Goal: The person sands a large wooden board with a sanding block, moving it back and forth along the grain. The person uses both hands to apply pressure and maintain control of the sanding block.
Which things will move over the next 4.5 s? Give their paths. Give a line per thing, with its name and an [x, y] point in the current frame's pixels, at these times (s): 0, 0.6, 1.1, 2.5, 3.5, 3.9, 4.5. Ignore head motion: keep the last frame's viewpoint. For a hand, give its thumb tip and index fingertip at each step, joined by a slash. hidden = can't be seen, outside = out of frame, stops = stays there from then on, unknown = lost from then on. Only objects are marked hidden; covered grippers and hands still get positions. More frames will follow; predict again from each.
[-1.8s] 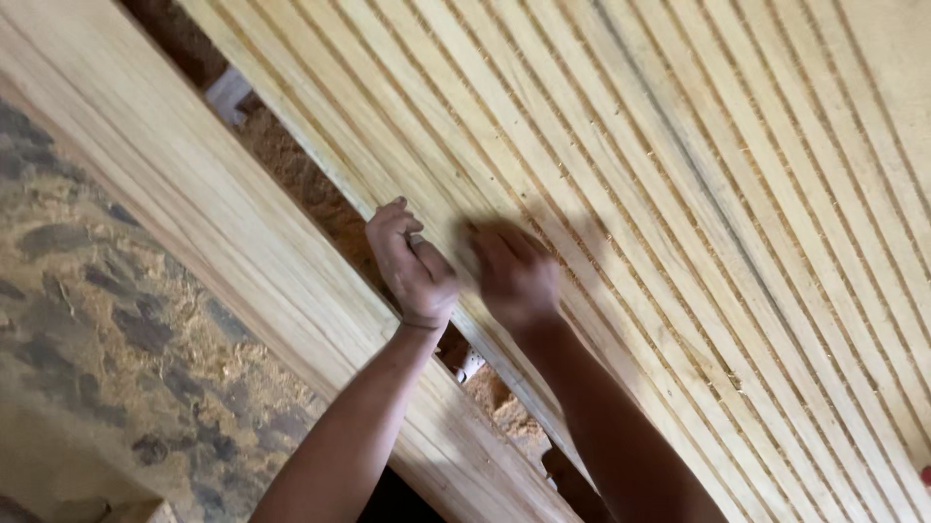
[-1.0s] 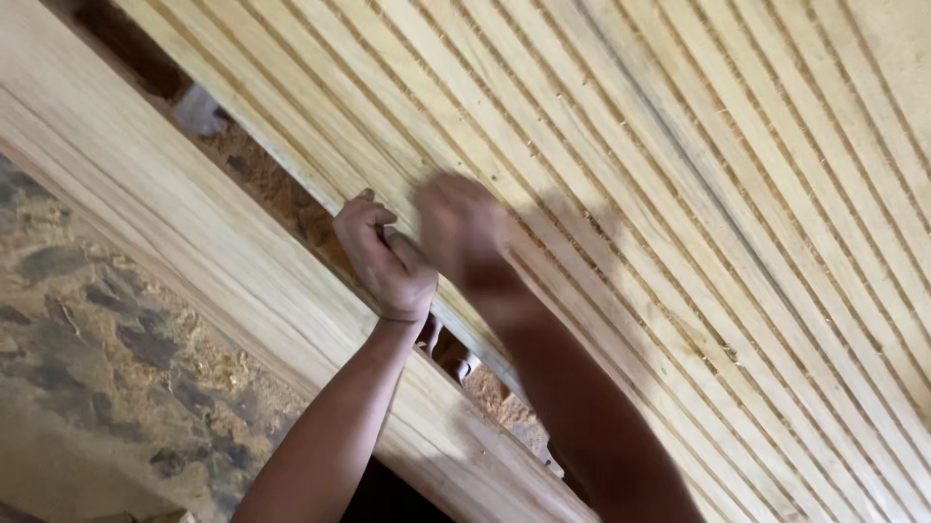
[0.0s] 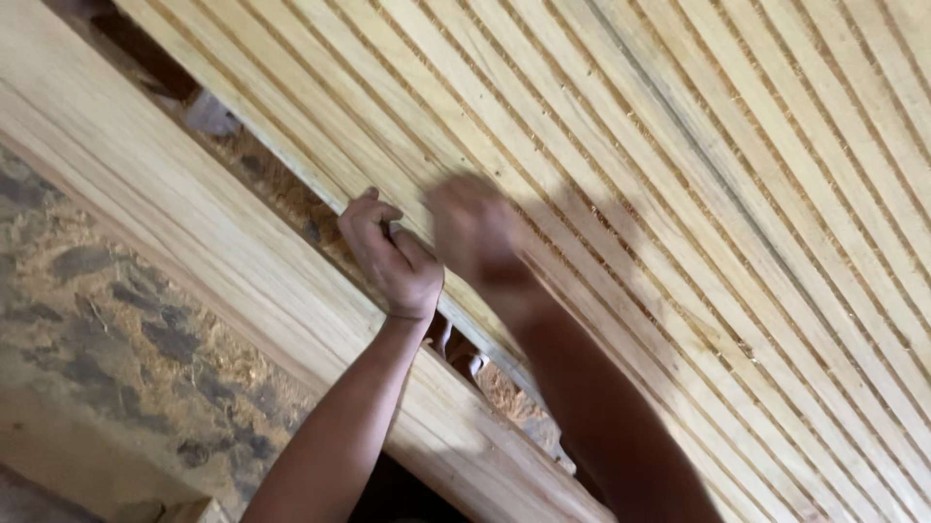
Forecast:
small folded piece of sandpaper: hidden hidden [603, 360] [659, 350] [670, 352] [654, 353] [616, 319]
left hand: [395, 231]/[397, 216] [394, 225]/[396, 215] [425, 227]/[420, 200] [527, 200]/[512, 147] [522, 200]/[505, 144] [519, 197]/[504, 145] [513, 197]/[492, 140]
right hand: [431, 213]/[431, 210] [415, 180]/[408, 177] [602, 356]/[607, 357] [662, 350]/[671, 345] [673, 352]/[669, 347] [658, 345]/[654, 348] [621, 317]/[615, 315]

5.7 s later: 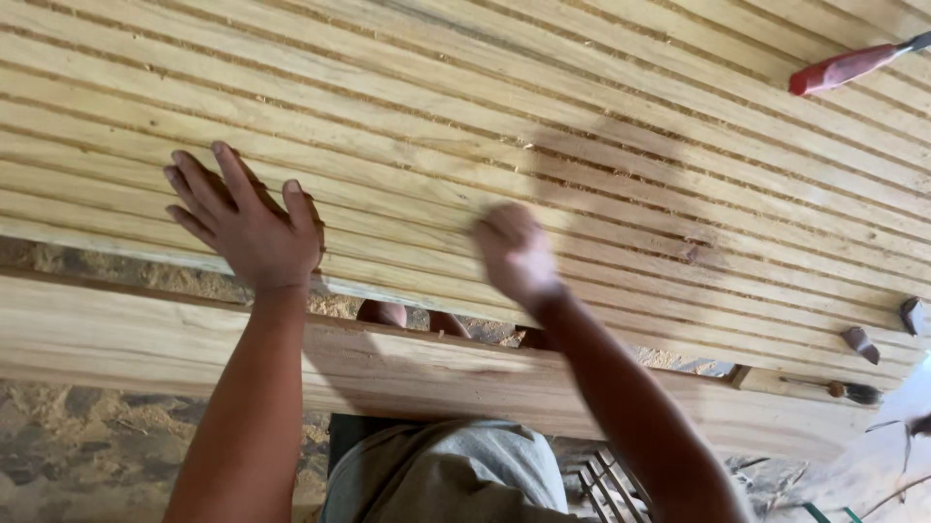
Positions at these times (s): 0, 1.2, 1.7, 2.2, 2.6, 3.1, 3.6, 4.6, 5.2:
small folded piece of sandpaper: [479, 227] hidden hidden [495, 241] [596, 271] [624, 277] [590, 277] [268, 184] [233, 193]
left hand: [289, 179]/[220, 144] [284, 182]/[213, 149] [286, 182]/[218, 149] [290, 185]/[219, 153] [293, 187]/[233, 148] [290, 191]/[229, 152] [300, 189]/[231, 159] [105, 158]/[20, 143] [104, 173]/[28, 156]
right hand: [475, 227]/[470, 233] [442, 229]/[437, 231] [405, 222]/[398, 227] [498, 236]/[490, 236] [595, 260]/[589, 262] [623, 265]/[621, 265] [599, 277]/[584, 271] [273, 185]/[274, 186] [254, 199]/[250, 196]

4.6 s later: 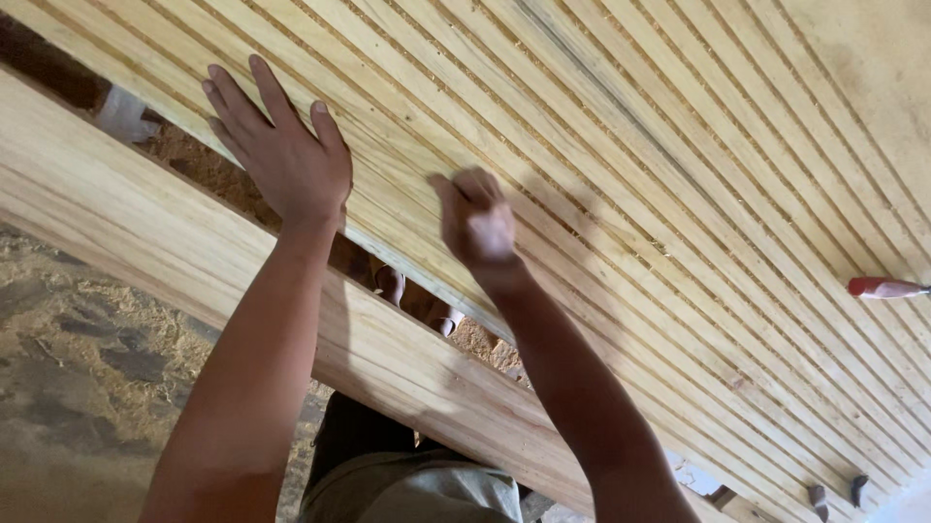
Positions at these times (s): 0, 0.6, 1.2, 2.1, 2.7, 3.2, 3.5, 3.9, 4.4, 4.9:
small folded piece of sandpaper: [435, 182] [406, 179] [390, 170] [406, 180] [441, 206] [453, 223] [412, 191] [408, 206] [380, 190] [357, 172]
left hand: [313, 106]/[254, 66] [313, 121]/[256, 80] [308, 136]/[269, 88] [300, 137]/[262, 93] [302, 138]/[264, 93] [303, 142]/[264, 96] [311, 142]/[274, 100] [257, 117]/[199, 78] [237, 107]/[169, 74] [240, 108]/[170, 76]
right hand: [439, 184]/[438, 185] [421, 190]/[420, 188] [391, 167]/[397, 173] [412, 183]/[423, 198] [442, 201]/[447, 206] [448, 214]/[453, 217] [409, 187]/[412, 188] [408, 195]/[410, 199] [381, 185]/[381, 185] [353, 165]/[355, 166]

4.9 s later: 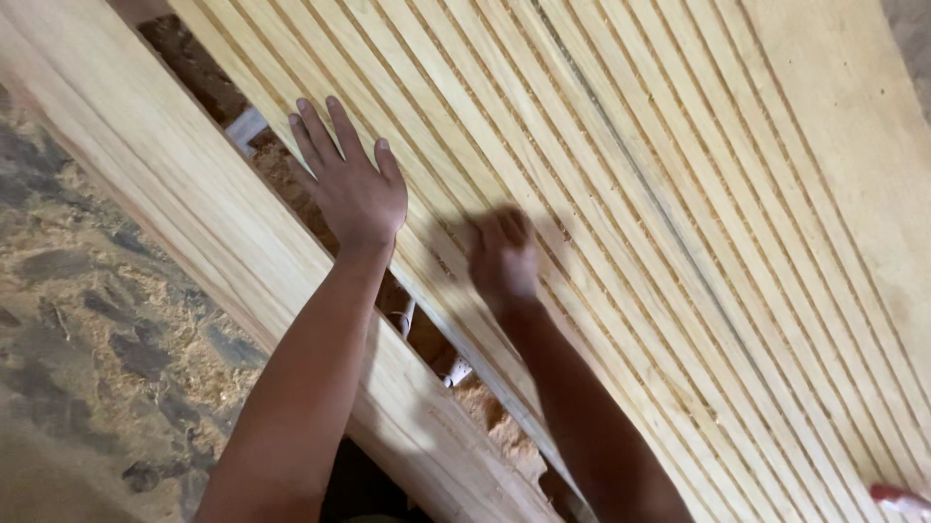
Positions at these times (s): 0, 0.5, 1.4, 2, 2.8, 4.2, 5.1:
small folded piece of sandpaper: [473, 224] [423, 159] [426, 163] [430, 175] [447, 206] [507, 231] [516, 246]
left hand: [379, 138]/[327, 96] [372, 144]/[331, 102] [367, 148]/[325, 109] [371, 153]/[329, 112] [379, 158]/[336, 116] [383, 165]/[340, 123] [514, 330]/[497, 276]
right hand: [471, 217]/[472, 218] [424, 163]/[426, 168] [438, 188]/[435, 187] [437, 183]/[440, 188] [452, 211]/[446, 205] [496, 209]/[495, 205] [528, 243]/[526, 236]

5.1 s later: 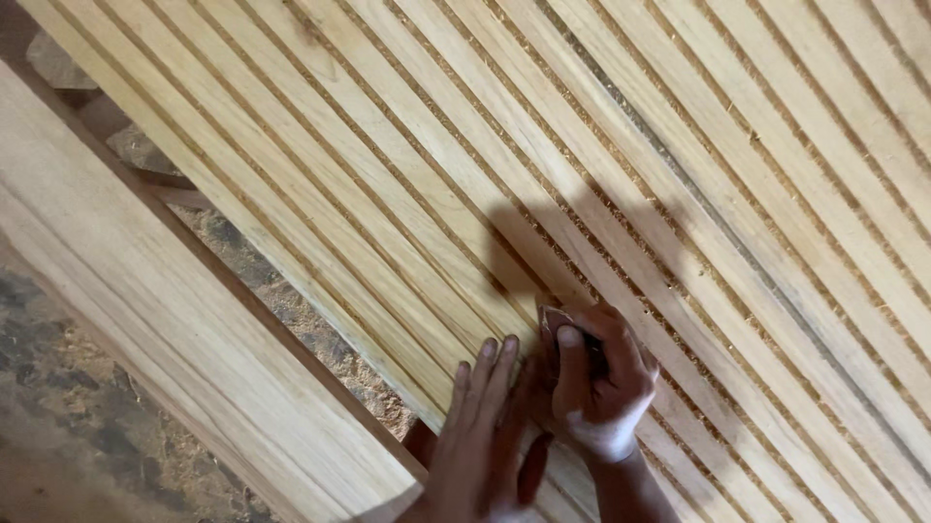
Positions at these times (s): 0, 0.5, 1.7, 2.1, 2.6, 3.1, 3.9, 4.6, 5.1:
small folded piece of sandpaper: [556, 325] [570, 342] [589, 363] [576, 369] [543, 333] [537, 336] [485, 264] [488, 269] [463, 248]
left hand: [546, 444]/[526, 361] [547, 439]/[526, 361] [401, 128]/[338, 75] [414, 149]/[350, 96] [423, 179]/[354, 125] [421, 185]/[360, 133] stops
right hand: [574, 323]/[571, 312] [590, 343]/[585, 332] [590, 364]/[597, 342] [585, 384]/[584, 371] [554, 339]/[547, 333] [552, 335]/[541, 331] [494, 278]/[487, 279] [495, 279]/[485, 280] [471, 255]/[461, 255]

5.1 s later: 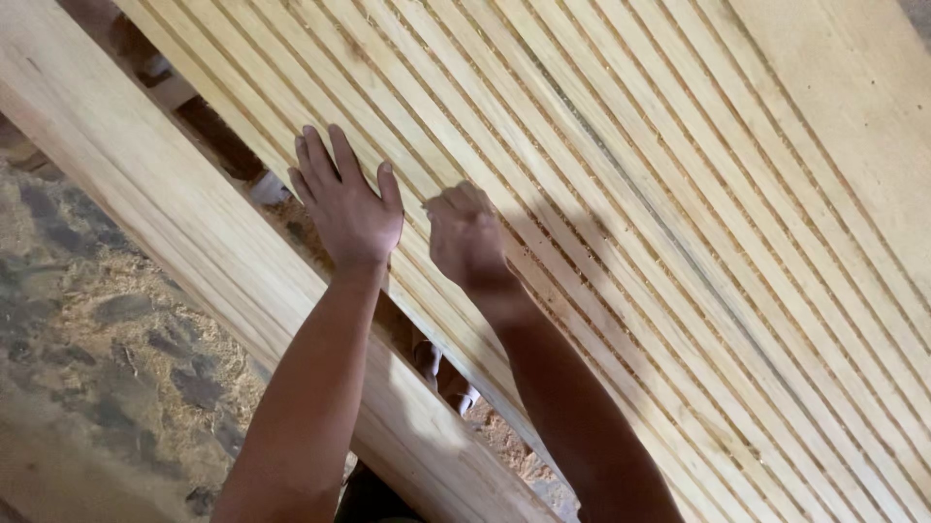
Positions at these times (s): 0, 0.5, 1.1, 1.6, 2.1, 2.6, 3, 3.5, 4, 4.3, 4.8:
small folded piece of sandpaper: [429, 206] [425, 202] [473, 244] [470, 238] [490, 254] [467, 240] [458, 222] [451, 217] [429, 198] [442, 212] [473, 239]
left hand: [384, 161]/[331, 124] [378, 159]/[325, 121] [377, 157]/[328, 116] [375, 152]/[324, 110] [371, 136]/[322, 98] [376, 133]/[329, 88] [378, 142]/[328, 95] [377, 146]/[327, 101] [371, 152]/[325, 108] [365, 152]/[336, 103] [361, 145]/[332, 95]
right hand: [436, 211]/[428, 212] [434, 223]/[428, 219] [472, 240]/[460, 227] [479, 257]/[475, 229] [506, 266]/[488, 250] [474, 250]/[475, 248] [463, 217]/[463, 223] [456, 225]/[451, 222] [441, 212]/[425, 200] [453, 211]/[441, 208] [489, 248]/[473, 240]

